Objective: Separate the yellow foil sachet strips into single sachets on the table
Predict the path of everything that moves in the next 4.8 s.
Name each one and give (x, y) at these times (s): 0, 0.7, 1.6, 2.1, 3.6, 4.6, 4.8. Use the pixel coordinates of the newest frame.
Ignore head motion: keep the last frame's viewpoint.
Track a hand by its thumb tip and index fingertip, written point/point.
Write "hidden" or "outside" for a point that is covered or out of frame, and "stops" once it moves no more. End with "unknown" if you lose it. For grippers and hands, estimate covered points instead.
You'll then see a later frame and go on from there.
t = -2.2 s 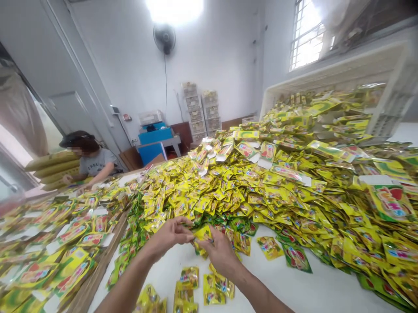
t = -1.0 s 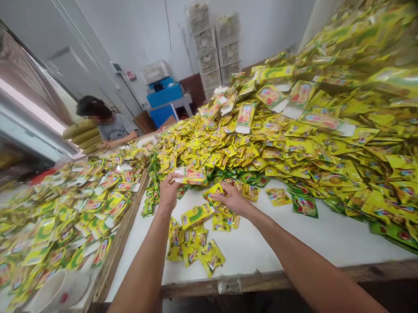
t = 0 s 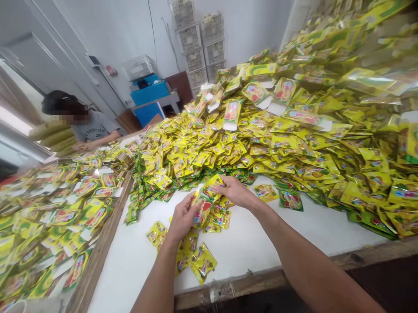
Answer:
yellow-green carton with white flap: (201, 210) (198, 213) (195, 219) hidden hidden hidden hidden
yellow-green carton with white flap: (187, 222) (187, 222) (187, 222) (187, 222) (186, 226) (180, 222) (177, 219)
small stack of yellow foil sachets: (214, 185) (202, 194) hidden hidden hidden hidden hidden
left hand: (202, 202)/(202, 190) (201, 203)/(202, 194) (199, 204)/(203, 196) (106, 181)/(80, 177) (196, 215)/(196, 207) (190, 210)/(188, 202) (186, 208)/(183, 200)
right hand: (208, 187)/(215, 191) (203, 189)/(205, 192) (193, 209)/(198, 216) (218, 184)/(216, 175) (209, 196)/(202, 197) (219, 182)/(213, 182) (213, 180)/(207, 178)

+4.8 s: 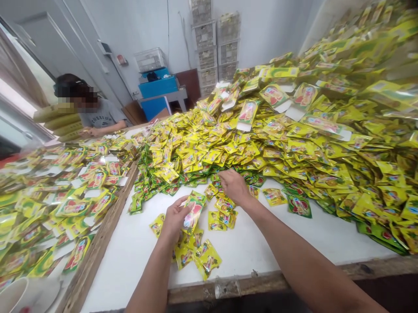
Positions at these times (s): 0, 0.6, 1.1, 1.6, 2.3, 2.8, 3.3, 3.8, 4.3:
yellow-green carton with white flap: (193, 212) (190, 212) (196, 215) (187, 207) (193, 210) (197, 218) (200, 221) (198, 215) (196, 216)
yellow foil sachet: hidden (215, 189) (204, 198) hidden hidden hidden hidden hidden hidden
yellow foil sachet: hidden hidden hidden hidden (215, 195) (206, 201) (208, 207) hidden hidden
left hand: (195, 203)/(190, 196) (190, 203)/(186, 196) (199, 205)/(195, 196) (186, 200)/(181, 195) (193, 202)/(189, 200) (199, 207)/(196, 201) (203, 211)/(203, 205) (202, 205)/(200, 199) (201, 206)/(198, 201)
right hand: (223, 179)/(216, 176) (209, 192)/(212, 187) (206, 194)/(212, 196) (215, 192)/(211, 197) (215, 187)/(216, 194) (203, 196)/(208, 200) (210, 204)/(213, 206) (207, 195)/(209, 198) (202, 198)/(199, 201)

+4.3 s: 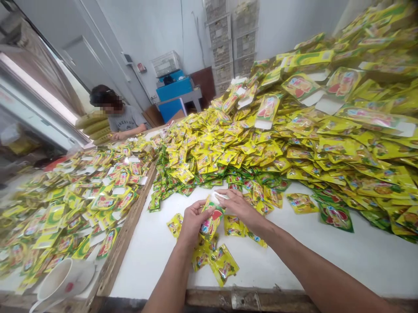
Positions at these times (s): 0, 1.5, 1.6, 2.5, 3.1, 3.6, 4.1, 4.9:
small stack of yellow foil sachets: hidden hidden hidden hidden hidden (199, 187) (214, 202) (237, 196)
right hand: (218, 200)/(215, 204) (235, 194)/(233, 193) (237, 193)/(235, 193) (239, 195)/(235, 198) (234, 194)/(234, 196) unknown

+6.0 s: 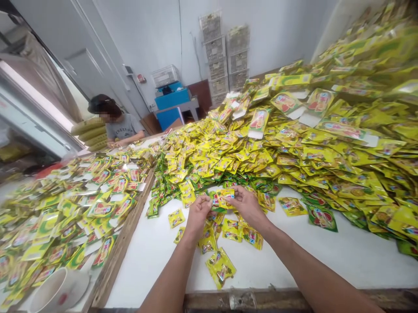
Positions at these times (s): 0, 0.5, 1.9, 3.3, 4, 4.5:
yellow-green carton with white flap: (259, 122) (259, 122) hidden (215, 212) (219, 213) (220, 213)
small stack of yellow foil sachets: (226, 198) (219, 204) (226, 197) (235, 191) (236, 196) (239, 195)
right hand: (223, 197)/(227, 192) (222, 202)/(223, 196) (227, 197)/(224, 193) (232, 191)/(231, 190) (233, 197)/(231, 196) (235, 192)/(233, 191)

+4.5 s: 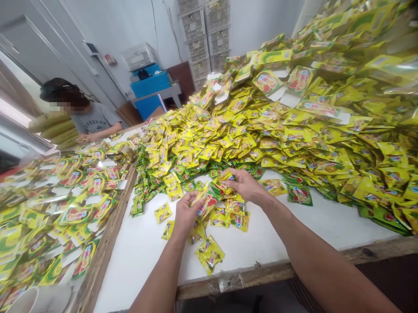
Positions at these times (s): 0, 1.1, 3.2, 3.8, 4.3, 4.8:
small stack of yellow foil sachets: (224, 183) (217, 189) hidden hidden hidden hidden
small stack of yellow foil sachets: hidden hidden hidden (207, 197) (211, 193) (215, 190)
left hand: (205, 197)/(202, 195) (213, 203)/(214, 196) (89, 174)/(74, 171) (175, 192)/(168, 194) (186, 190)/(185, 194) (188, 189)/(190, 187)
right hand: (219, 181)/(218, 179) (215, 190)/(212, 191) (198, 203)/(196, 196) (206, 203)/(205, 196) (215, 190)/(214, 190) (211, 189)/(214, 181)

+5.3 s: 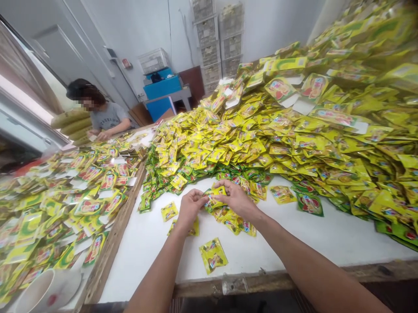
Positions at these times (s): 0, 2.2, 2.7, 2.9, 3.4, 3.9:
yellow-green carton with white flap: hidden (204, 104) (194, 191) (199, 185) (209, 201) (210, 208)
small stack of yellow foil sachets: (215, 198) (231, 185) (212, 204) (218, 199) (228, 181) (223, 192)
left hand: (211, 196)/(205, 198) (213, 113)/(209, 115) (188, 175)/(198, 186) (188, 181)/(196, 185) (211, 202)/(205, 195) (213, 201)/(210, 199)
right hand: (213, 194)/(215, 189) (229, 182)/(228, 179) (213, 203)/(206, 202) (212, 197)/(214, 194) (223, 182)/(225, 177) (221, 195)/(219, 188)

